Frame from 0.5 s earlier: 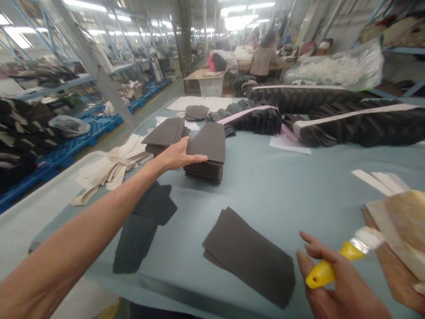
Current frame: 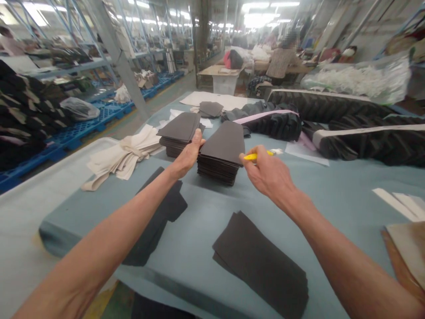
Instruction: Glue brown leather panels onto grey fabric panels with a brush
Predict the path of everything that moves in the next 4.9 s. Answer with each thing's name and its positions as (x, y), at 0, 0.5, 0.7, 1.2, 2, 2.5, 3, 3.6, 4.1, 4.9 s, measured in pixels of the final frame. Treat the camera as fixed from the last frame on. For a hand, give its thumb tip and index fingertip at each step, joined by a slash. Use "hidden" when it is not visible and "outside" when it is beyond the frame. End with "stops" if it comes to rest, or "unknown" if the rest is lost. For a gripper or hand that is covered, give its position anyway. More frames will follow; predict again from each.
yellow-handled glue brush: (262, 155) (253, 153) (250, 152) (290, 162) (306, 238) (270, 218) (261, 213) (254, 224) (251, 223) (245, 218)
tapered brown leather panel: (262, 261) (262, 261) (262, 261) (262, 261) (258, 254) (255, 253) (251, 250) (252, 262) stops
left hand: (200, 128)/(213, 147) (197, 131)/(212, 141) (199, 131)/(214, 138) (194, 141)/(199, 142) (228, 264)/(225, 233) (224, 259)/(223, 233) (223, 262)/(224, 236) (218, 237)/(225, 220) stops
right hand: (243, 157)/(249, 157) (233, 159)/(239, 157) (230, 160)/(237, 157) (262, 169)/(270, 164) (273, 246)/(281, 236) (247, 229)/(251, 220) (241, 230)/(243, 221) (237, 244)/(238, 236) (234, 246)/(234, 237) (230, 246)/(229, 235)

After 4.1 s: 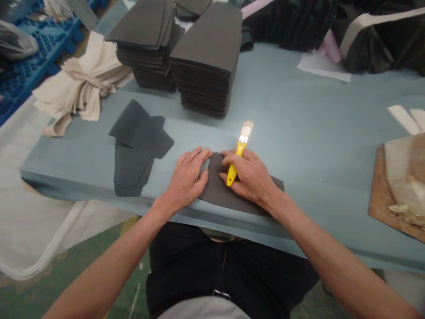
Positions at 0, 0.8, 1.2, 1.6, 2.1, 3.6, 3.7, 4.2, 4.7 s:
yellow-handled glue brush: (240, 152) (233, 149) (233, 148) (233, 147) (232, 146) (315, 199) (316, 199) stops
left hand: (205, 171)/(212, 152) (204, 171)/(213, 154) (199, 179)/(205, 158) (197, 188)/(205, 173) (196, 190)/(207, 182) (272, 168)/(274, 163) (273, 169)/(274, 166) (275, 175)/(275, 172) (274, 181)/(274, 174)
right hand: (222, 175)/(222, 167) (219, 175)/(218, 166) (219, 174)/(218, 165) (219, 171)/(218, 165) (215, 170)/(216, 160) (268, 206)/(285, 201) (268, 205)/(285, 201) (272, 205)/(287, 201) (273, 204)/(287, 199)

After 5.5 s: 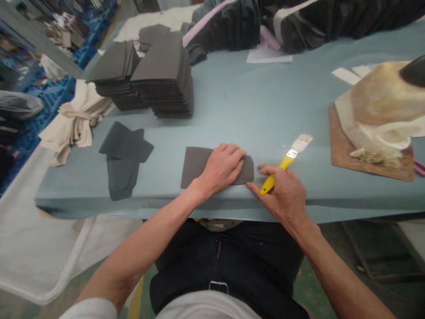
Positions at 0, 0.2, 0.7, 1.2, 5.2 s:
yellow-handled glue brush: (286, 163) (287, 163) (286, 164) (334, 171) hidden
left hand: (242, 162)/(245, 158) (242, 162)/(246, 157) (240, 161)/(244, 154) (200, 171)/(203, 164) (203, 180)/(209, 172)
right hand: (250, 179)/(260, 171) (250, 179)/(260, 171) (257, 181)/(262, 173) (341, 172)/(314, 165) unknown

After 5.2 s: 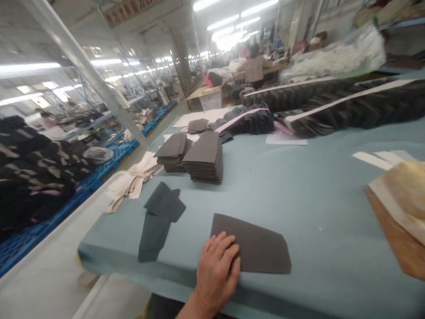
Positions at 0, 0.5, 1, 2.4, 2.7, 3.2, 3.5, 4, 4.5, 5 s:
yellow-handled glue brush: hidden (309, 227) (258, 210) (227, 188) (228, 190) (224, 190) (225, 190) (224, 190) (225, 192) (230, 192)
left hand: (236, 257)/(243, 247) (239, 263)/(241, 255) (229, 265)/(232, 256) (230, 260)/(232, 257) (230, 260)/(232, 258) (230, 260)/(232, 258) (229, 260)/(231, 258) (232, 263)/(234, 260) (232, 262)/(233, 259) (231, 259)/(232, 255)

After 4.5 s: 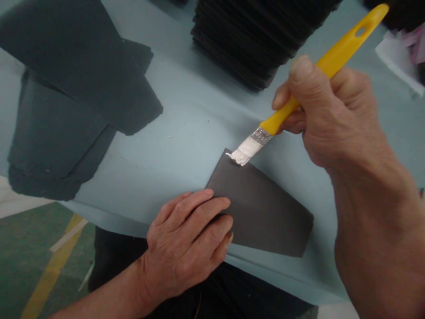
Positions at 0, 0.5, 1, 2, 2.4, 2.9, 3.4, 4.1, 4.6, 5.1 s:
yellow-handled glue brush: (307, 87) (321, 94) (346, 98) (349, 106) (336, 108) (334, 113) (339, 113) (346, 119) outside hidden
left hand: (223, 221)/(230, 220) (223, 217)/(230, 216) (222, 214)/(230, 213) (206, 207)/(213, 205) (197, 205)/(204, 198) (182, 198)/(191, 189) (173, 190)/(175, 179) (167, 189)/(179, 170) (192, 190)/(218, 184) (182, 202)/(226, 199)
right hand: (281, 42)/(270, 112) (309, 45)/(278, 115) (339, 50)/(296, 117) (338, 61)/(305, 124) (315, 79)/(303, 126) (312, 87)/(302, 129) (316, 90)/(305, 132) (319, 95)/(312, 136) unknown

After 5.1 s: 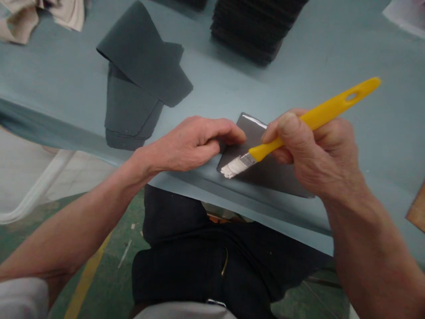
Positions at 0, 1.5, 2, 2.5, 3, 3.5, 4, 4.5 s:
yellow-handled glue brush: (299, 127) (322, 136) (351, 143) (381, 151) (407, 159) (417, 164) outside (356, 135)
left hand: (213, 149)/(245, 148) (216, 148)/(241, 146) (219, 150)/(241, 148) (222, 148)/(239, 146) (222, 152)/(244, 147) (220, 152)/(242, 144) (223, 152)/(237, 145) (215, 144)/(243, 134)
right hand: (276, 112)/(264, 150) (309, 127)/(283, 155) (336, 132)/(304, 160) (374, 141)/(324, 166) (396, 148)/(345, 170) (407, 153)/(359, 174) outside/(401, 171) (338, 115)/(303, 152)

